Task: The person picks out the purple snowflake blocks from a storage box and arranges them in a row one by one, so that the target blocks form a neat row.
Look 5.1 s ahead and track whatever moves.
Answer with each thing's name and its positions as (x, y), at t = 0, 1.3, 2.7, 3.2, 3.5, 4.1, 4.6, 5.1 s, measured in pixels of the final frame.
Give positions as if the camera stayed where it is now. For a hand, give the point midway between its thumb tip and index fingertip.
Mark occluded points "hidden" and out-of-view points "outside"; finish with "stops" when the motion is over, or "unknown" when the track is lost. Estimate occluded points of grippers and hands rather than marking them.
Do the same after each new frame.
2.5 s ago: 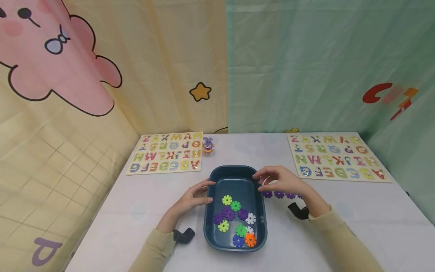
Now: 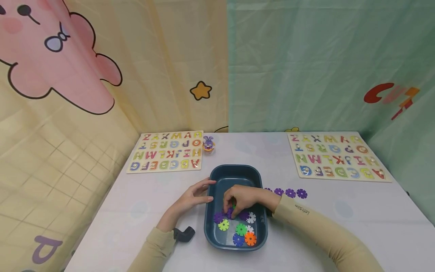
purple snowflake block: (231, 214) (277, 181) (313, 193) stops
right hand: (227, 218) (275, 182) (313, 192) (312, 194) (312, 194) (306, 177) (272, 176) (239, 187)

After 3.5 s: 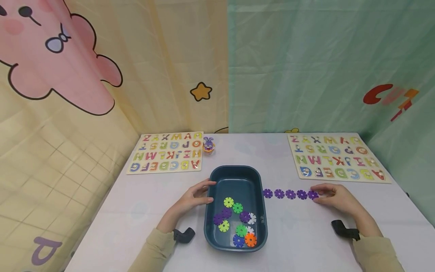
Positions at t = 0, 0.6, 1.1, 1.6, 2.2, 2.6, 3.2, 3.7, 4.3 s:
purple snowflake block: (226, 214) (226, 214) (226, 214) (226, 214) (226, 214) (226, 214) (227, 213) (228, 213) (234, 205)
right hand: (312, 195) (306, 178) (272, 177) (240, 187) (224, 212) (222, 217) (224, 216) (225, 218) (230, 209)

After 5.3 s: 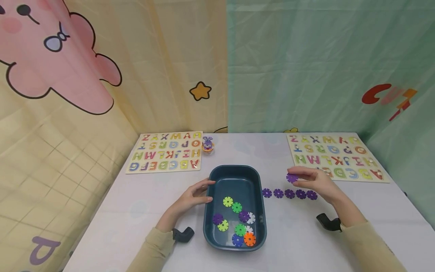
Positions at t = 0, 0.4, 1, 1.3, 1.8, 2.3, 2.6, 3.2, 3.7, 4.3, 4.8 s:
purple snowflake block: (292, 178) (311, 185) (321, 190) (324, 192) stops
right hand: (291, 178) (311, 185) (322, 190) (324, 192) (322, 194) (322, 193) (322, 182) (276, 176) (237, 189) (240, 211) (241, 220)

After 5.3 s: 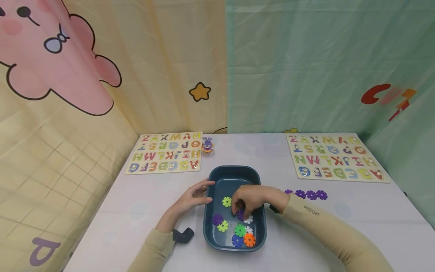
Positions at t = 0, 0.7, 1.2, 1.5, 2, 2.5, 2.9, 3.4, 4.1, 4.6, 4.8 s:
purple snowflake block: (241, 215) (239, 212) (248, 197) (267, 187) (305, 175) (329, 180) (332, 189) (333, 194) stops
right hand: (238, 220) (235, 215) (247, 198) (266, 188) (304, 178) (330, 182) (332, 191) (333, 195) (333, 195) (313, 180) (290, 176)

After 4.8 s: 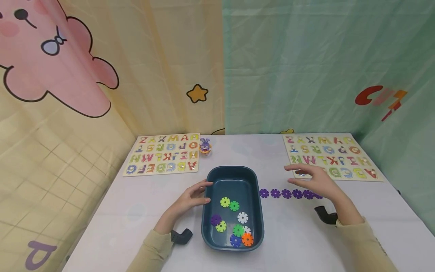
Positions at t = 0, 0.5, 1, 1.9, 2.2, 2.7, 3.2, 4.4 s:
purple snowflake block: (215, 220) (215, 220) (215, 220) (215, 220) (216, 219) (219, 216) (242, 201) (335, 185)
right hand: (287, 175) (233, 188) (218, 202) (213, 222) (214, 222) (216, 219) (242, 203) (337, 188)

